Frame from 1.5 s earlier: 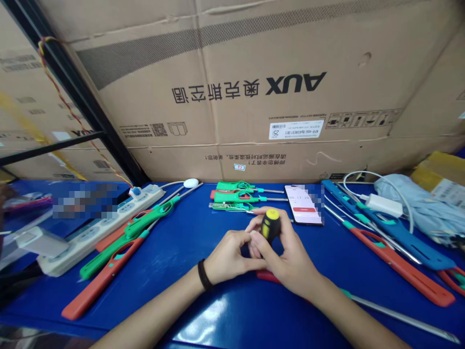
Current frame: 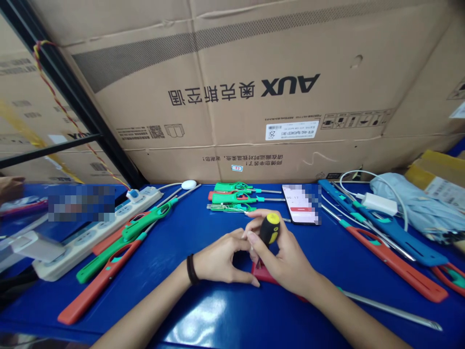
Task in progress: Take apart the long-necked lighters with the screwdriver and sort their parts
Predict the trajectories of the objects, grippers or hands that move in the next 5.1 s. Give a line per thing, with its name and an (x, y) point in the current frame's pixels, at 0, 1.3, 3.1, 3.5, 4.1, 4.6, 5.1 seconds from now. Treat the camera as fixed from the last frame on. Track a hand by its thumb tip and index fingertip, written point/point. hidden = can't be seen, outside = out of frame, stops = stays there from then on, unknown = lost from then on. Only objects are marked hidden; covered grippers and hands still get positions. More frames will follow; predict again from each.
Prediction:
black and yellow screwdriver: (268, 232) (281, 261) hidden outside (291, 292) (300, 291) (306, 288)
dark red long-necked lighter: (312, 286) (314, 284) hidden (246, 307) (259, 291) (267, 290) (270, 279)
left hand: (260, 290)/(260, 266) (251, 251)/(248, 251) unknown
right hand: (250, 237)/(249, 217) (277, 296)/(282, 265) unknown

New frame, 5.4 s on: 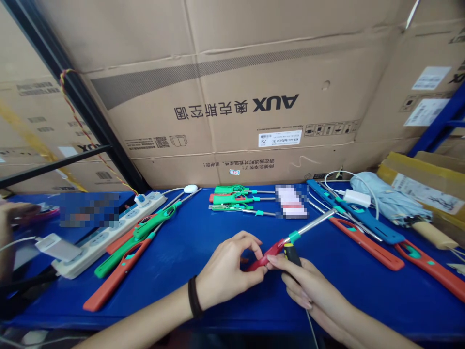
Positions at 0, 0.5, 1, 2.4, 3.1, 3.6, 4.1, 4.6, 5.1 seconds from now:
black and yellow screwdriver: (294, 260) (293, 266) (294, 275) (297, 277) (298, 271) (297, 277) (293, 282) (285, 282) (282, 269)
dark red long-necked lighter: (273, 252) (272, 263) (270, 270) (271, 264) (273, 261) (270, 269) (268, 270) (262, 264) (256, 255)
left hand: (264, 270)/(263, 265) (266, 284)/(269, 279) (274, 289)/(265, 284) (266, 287)/(266, 281) (277, 278)/(275, 288) (266, 279)/(275, 300) (265, 282)/(270, 294) (264, 276)/(254, 277) (253, 273)/(248, 256)
right hand: (269, 254)/(270, 267) (274, 264)/(271, 276) (276, 269)/(274, 284) (277, 260)/(274, 269) (276, 264)/(276, 273) (272, 271)/(279, 284) (270, 273)/(272, 281) (263, 261)/(264, 271) (261, 254)/(262, 262)

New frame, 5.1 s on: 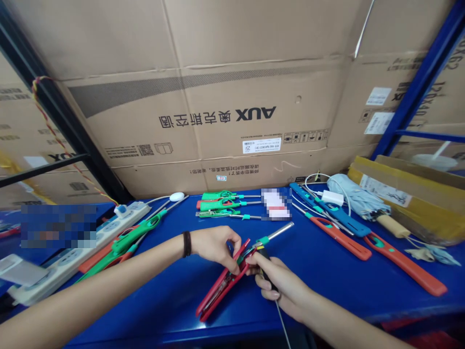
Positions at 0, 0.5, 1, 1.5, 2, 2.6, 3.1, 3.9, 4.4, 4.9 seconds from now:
black and yellow screwdriver: (267, 269) (267, 277) (276, 251) (254, 248) (246, 254) (249, 252) (255, 243) (257, 239) stops
dark red long-necked lighter: (241, 259) (239, 252) (248, 247) (239, 251) (232, 248) (228, 250) (235, 251) (237, 248) (241, 249) (242, 249)
dark red lighter casing half: (225, 290) (225, 293) (215, 265) stops
clear lighter fuel tank: (216, 296) (210, 284) (217, 272) (215, 262) (215, 242) (210, 252) (219, 254) (221, 247) hidden hidden
teal lighter trigger: hidden (230, 256) (237, 249) (234, 251) (231, 248) (238, 248) (236, 253) (240, 240) (242, 232) (241, 233)
left hand: (239, 277)/(234, 261) (238, 253)/(239, 248) (231, 280)/(228, 262) (217, 269)/(220, 267) (224, 249)/(223, 249) (220, 258)/(216, 257) (231, 265)/(230, 250) (232, 249)/(232, 245) (234, 246)/(234, 244) (234, 243)/(233, 244)
right hand: (246, 257)/(248, 265) (249, 271)/(248, 283) (255, 255)/(269, 265) (239, 254)/(239, 248) (236, 254)/(233, 254) (235, 251)/(232, 251) (240, 251)/(248, 246) (244, 240)/(247, 245) (244, 232)/(251, 239) (243, 232)/(250, 239)

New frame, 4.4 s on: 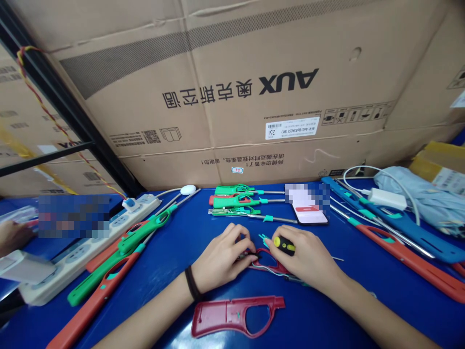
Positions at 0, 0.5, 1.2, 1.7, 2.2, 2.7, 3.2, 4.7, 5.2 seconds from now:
black and yellow screwdriver: (286, 245) (285, 246) (281, 251) (287, 244) (289, 253) (287, 267) (297, 234) (310, 223) (306, 226)
dark red long-necked lighter: (265, 262) (266, 262) (264, 263) (265, 262) (261, 264) (261, 260) (277, 269) (252, 223) (251, 222)
dark red lighter casing half: (237, 315) (237, 315) (237, 315) (237, 315) (237, 315) (239, 315) (250, 248) (240, 214) (240, 214)
green long-necked lighter: (133, 241) (133, 241) (133, 241) (133, 241) (133, 241) (133, 241) (133, 241) (149, 226) (147, 213)
clear lighter fuel tank: hidden hidden hidden hidden (232, 254) (220, 219) stops
teal lighter trigger: (265, 239) (264, 240) (263, 243) (266, 234) (264, 261) (266, 262) (266, 263) hidden hidden
left hand: (255, 257)/(255, 254) (255, 252)/(253, 252) (253, 246)/(253, 245) (252, 247)/(254, 247) (242, 255)/(239, 237) (230, 330)/(235, 321) (243, 244)/(251, 237) (165, 226)/(160, 214) (154, 214)/(147, 219)
right hand: (269, 240)/(277, 250) (267, 240)/(276, 249) (266, 247)/(271, 254) (270, 237)/(275, 245) (267, 252)/(269, 247) (267, 275)/(271, 269) (279, 227)/(280, 232) (289, 215)/(291, 220) (286, 219)/(287, 224)

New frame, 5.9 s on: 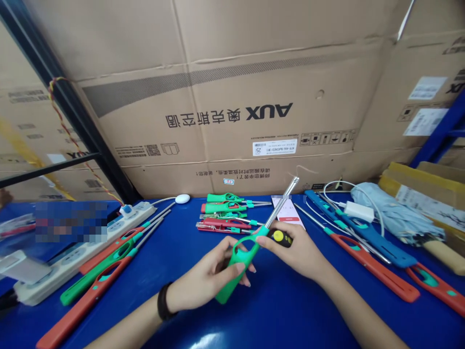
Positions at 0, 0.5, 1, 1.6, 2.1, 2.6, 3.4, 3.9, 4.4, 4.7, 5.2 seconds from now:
black and yellow screwdriver: (283, 238) (284, 236) (288, 233) (287, 232) (288, 230) (285, 233) (295, 225) (322, 237) (270, 244) (261, 247) (256, 244)
green long-necked lighter: (249, 247) (253, 287) (254, 282) (258, 281) (256, 278) (257, 271) (240, 246) (277, 288) (285, 276) (290, 275) (286, 279)
left hand: (252, 264)/(248, 258) (269, 262)/(275, 271) (271, 263)/(266, 281) (271, 261)/(268, 280) (276, 260)/(267, 278) (271, 255)/(267, 273) (218, 279)/(221, 256) (246, 267)/(242, 288) (265, 306)/(255, 273) (267, 302)/(253, 274) (266, 301)/(254, 273)
right hand: (257, 239)/(256, 240) (259, 233)/(258, 237) (264, 224)/(259, 237) (263, 226)/(262, 243) (262, 224)/(265, 239) (259, 227)/(261, 241) (272, 213)/(275, 230) (316, 204)/(320, 236) (267, 238)/(263, 237) (257, 246)/(252, 244) (252, 241)/(249, 239)

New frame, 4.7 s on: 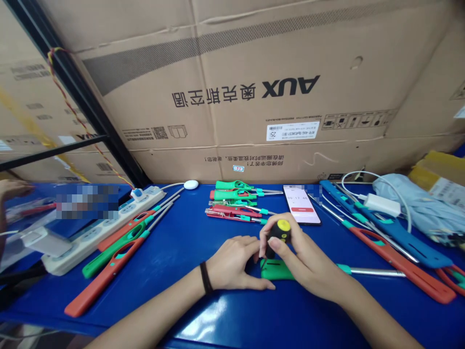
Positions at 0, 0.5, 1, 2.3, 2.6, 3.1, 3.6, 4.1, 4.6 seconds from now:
black and yellow screwdriver: (276, 238) (271, 235) (271, 230) (285, 244) (301, 250) (282, 234) (275, 230) (267, 231) (275, 229)
green long-necked lighter: (309, 270) (307, 273) (308, 273) (317, 290) (317, 287) (315, 284) (312, 283) (312, 281) (307, 284)
left hand: (277, 291)/(262, 262) (276, 289)/(263, 261) (275, 288)/(263, 262) (274, 290)/(265, 270) (276, 294)/(274, 266) (274, 265)/(272, 267) (270, 261)/(276, 265) (274, 271)/(272, 255) (272, 278)/(272, 257)
right hand: (272, 237)/(266, 234) (266, 231)/(262, 229) (264, 228)/(256, 222) (292, 209)/(275, 240) (307, 202)/(289, 247) (322, 201)/(277, 205) (274, 226)/(264, 201) (269, 234)/(262, 210) (264, 238)/(260, 209)

